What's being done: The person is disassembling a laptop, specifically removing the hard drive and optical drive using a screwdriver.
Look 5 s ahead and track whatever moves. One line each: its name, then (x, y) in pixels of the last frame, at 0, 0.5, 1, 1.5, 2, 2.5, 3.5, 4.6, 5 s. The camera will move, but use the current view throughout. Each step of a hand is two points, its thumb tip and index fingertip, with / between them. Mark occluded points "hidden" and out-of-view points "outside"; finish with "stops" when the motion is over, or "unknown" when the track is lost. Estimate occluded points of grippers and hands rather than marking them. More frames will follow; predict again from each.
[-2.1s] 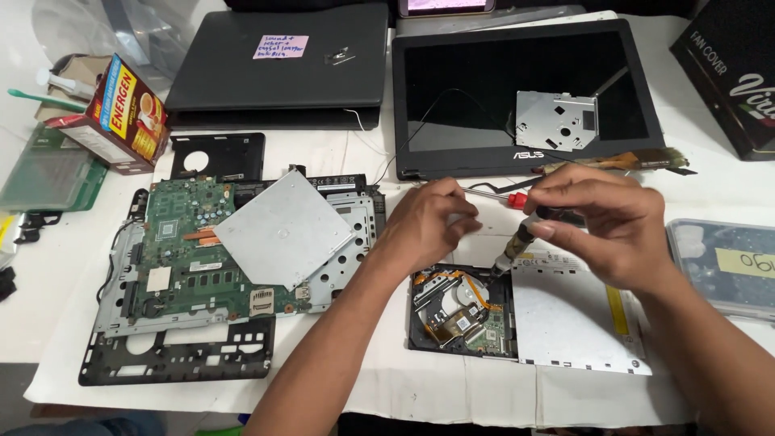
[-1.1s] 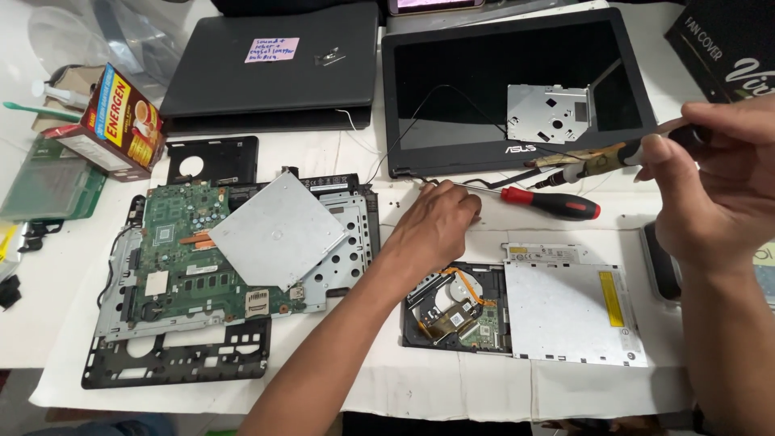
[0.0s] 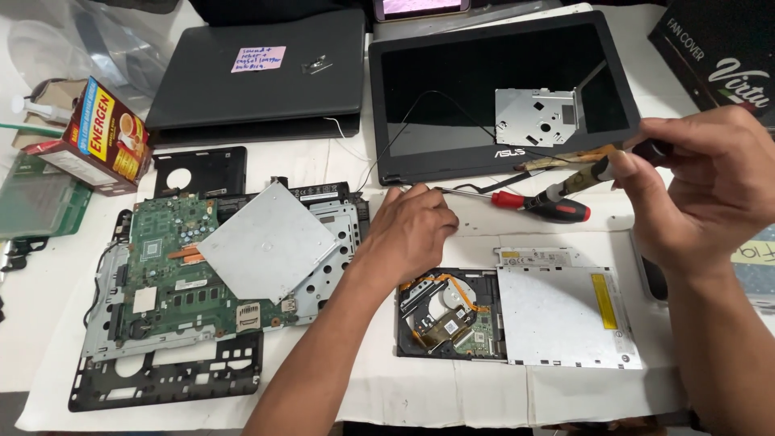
black and white precision screwdriver: (587, 177) (588, 176) (587, 178) (583, 183) (584, 183) (563, 195) (508, 197) (520, 196) (603, 146)
left hand: (442, 223)/(454, 234) (432, 231)/(453, 227) (430, 232)/(453, 215) (421, 229)/(449, 222) (448, 228)/(457, 219) (463, 229)/(467, 215) (451, 230)/(454, 210) (472, 230)/(467, 233) (473, 221)/(469, 221)
right hand: (619, 150)/(654, 123) (617, 150)/(651, 124) (611, 154)/(645, 128) (607, 157)/(637, 131) (604, 159)/(638, 131) (577, 167)/(605, 146) (522, 180)/(537, 162) (539, 175)/(555, 158) (647, 112)/(683, 104)

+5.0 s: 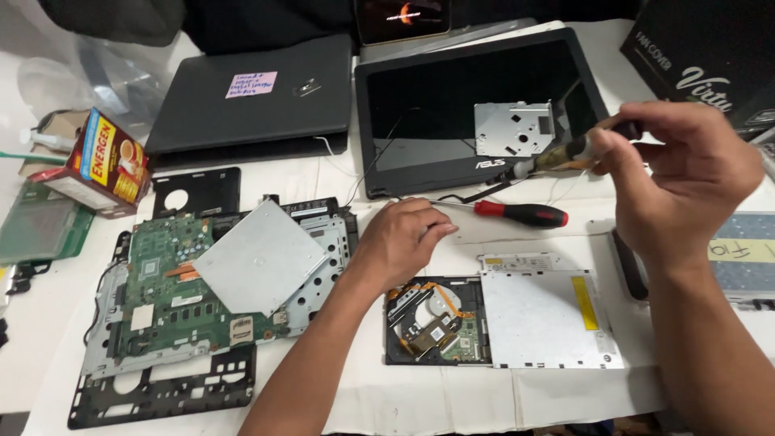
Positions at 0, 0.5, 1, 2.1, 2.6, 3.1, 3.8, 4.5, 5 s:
black and white precision screwdriver: (564, 154) (652, 119) (659, 114) (644, 122) (564, 206) (498, 216) (462, 252) (455, 251) (454, 254)
left hand: (454, 229)/(451, 230) (488, 126)/(485, 132) (484, 107)/(490, 119) (471, 116)/(478, 113) (424, 281)/(411, 246) (444, 383)/(420, 276) (446, 378)/(420, 280) (444, 375)/(436, 307) (445, 375)/(437, 307)
right hand: (601, 121)/(630, 113) (708, 80)/(754, 72) (698, 82)/(741, 74) (687, 86)/(729, 77) (595, 156)/(613, 143) (522, 169)/(533, 153) (477, 224)/(485, 205) (463, 223)/(470, 209) (463, 231)/(470, 214)

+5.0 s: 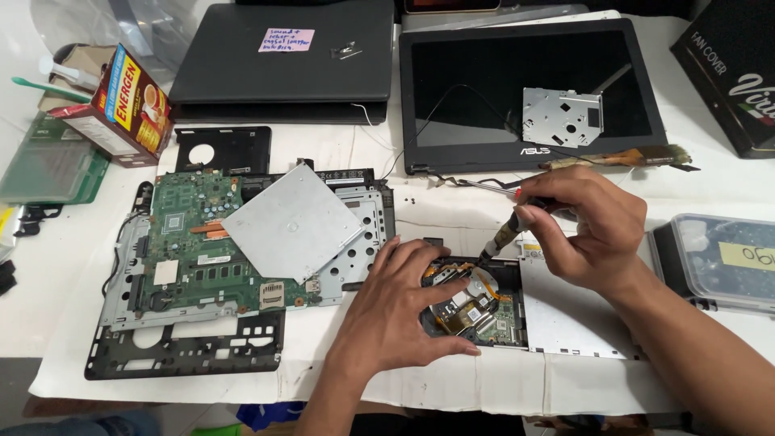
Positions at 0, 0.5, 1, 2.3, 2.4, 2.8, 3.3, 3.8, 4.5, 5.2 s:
black and white precision screwdriver: (509, 230) (502, 230) (503, 231) (499, 231) (503, 223) (506, 214) (495, 221) (491, 212) (494, 216) (495, 217)
left hand: (477, 352)/(468, 285) (477, 352)/(468, 287) (478, 350)/(472, 272) (481, 267)/(482, 230) (497, 253)/(507, 240) (505, 255)/(502, 237) (495, 246)/(504, 238) (497, 248)/(489, 254) (491, 257)/(474, 237) (475, 291)/(473, 256)
right hand: (522, 207)/(530, 191) (505, 220)/(510, 196) (512, 221)/(509, 194) (485, 239)/(492, 207) (504, 222)/(499, 187) (503, 217)/(502, 174) (502, 215)/(500, 167) (484, 231)/(496, 173) (497, 218)/(509, 175) (510, 211)/(518, 173)

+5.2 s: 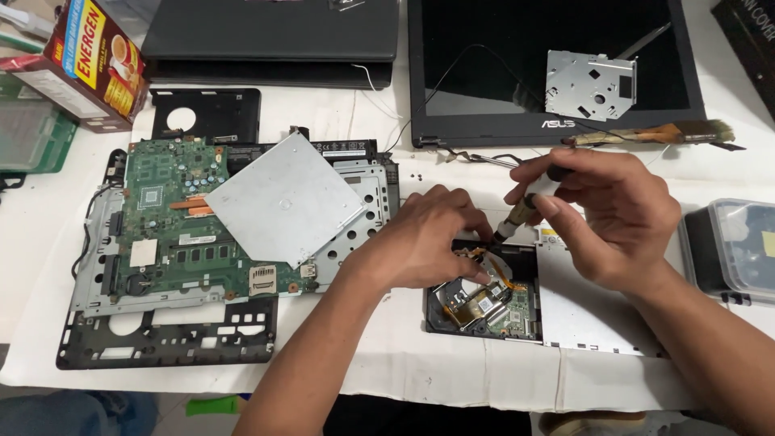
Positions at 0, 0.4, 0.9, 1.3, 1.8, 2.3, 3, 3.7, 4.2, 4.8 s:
black and white precision screwdriver: (524, 207) (525, 208) (524, 209) (524, 208) (523, 213) (520, 216) (510, 203) (513, 202) (565, 196) (565, 201)
left hand: (491, 285)/(488, 245) (490, 285)/(485, 245) (488, 284)/(485, 245) (488, 283)/(486, 245) (489, 283)/(486, 245) (481, 236)/(496, 215) (452, 261)/(455, 243) (454, 267)/(454, 252) (481, 283)/(478, 269) (477, 288)/(506, 263)
right hand: (542, 201)/(556, 157) (544, 200)/(559, 157) (547, 201)/(560, 160) (547, 201)/(561, 158) (549, 209)/(558, 166) (532, 215)/(540, 180) (527, 202)/(559, 153) (528, 196)/(560, 152) (586, 172)/(622, 129) (579, 175)/(607, 135)

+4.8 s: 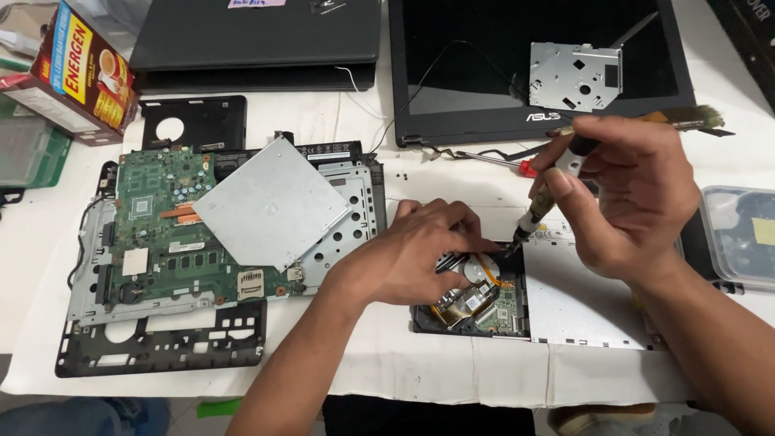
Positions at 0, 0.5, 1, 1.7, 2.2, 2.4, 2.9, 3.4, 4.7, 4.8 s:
black and white precision screwdriver: (546, 196) (526, 205) (535, 203) (548, 189) (519, 215) (517, 216) (518, 218) (523, 222) (522, 233) (525, 230)
opened optical drive: (533, 289) (535, 290) (532, 291) (526, 263) stops
left hand: (468, 286)/(497, 260) (469, 285)/(501, 260) (464, 287)/(496, 249) (464, 248)/(475, 225) (474, 268)/(487, 256) (475, 269)/(484, 263) (478, 270)/(484, 264) (517, 259)/(523, 247) (454, 245)/(460, 221) (453, 246)/(461, 222)
right hand: (559, 169)/(584, 128) (522, 189)/(541, 148) (537, 185)/(561, 143) (556, 169)/(593, 124) (523, 203)/(549, 158) (519, 205)/(543, 164) (520, 208)/(544, 172) (511, 233)/(533, 203) (530, 238)/(532, 211) (519, 256)/(535, 204)

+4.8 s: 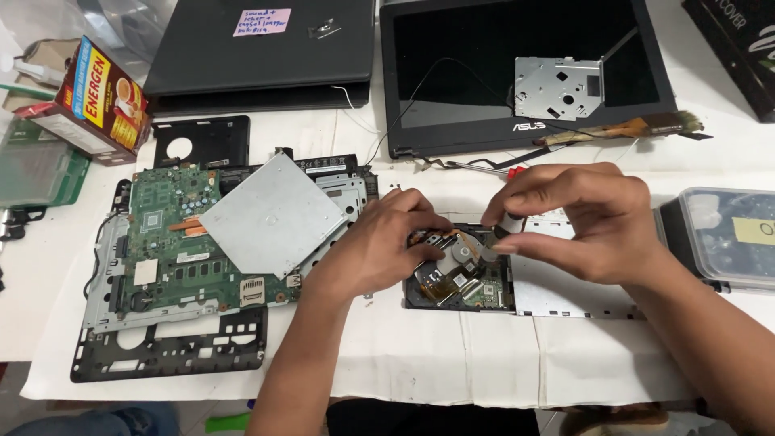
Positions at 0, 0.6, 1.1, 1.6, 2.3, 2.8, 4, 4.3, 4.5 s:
black and white precision screwdriver: (503, 233) (502, 226) (510, 218) (511, 214) (513, 215) (514, 219) (509, 221) (501, 227) (508, 220)
left hand: (444, 251)/(452, 229) (445, 254)/(450, 228) (511, 251)/(527, 232) (505, 244)/(522, 231) (518, 262)/(494, 235) (515, 254)/(522, 243) (506, 258)/(512, 241) (514, 271)/(494, 235) (504, 247)/(511, 239)
right hand: (498, 257)/(509, 208) (510, 227)/(516, 203) (510, 228)/(508, 201) (503, 222)/(511, 187) (501, 234)/(529, 200) (502, 234)/(527, 205) (497, 238)/(523, 196) (494, 249)/(516, 207) (503, 235)/(522, 198)

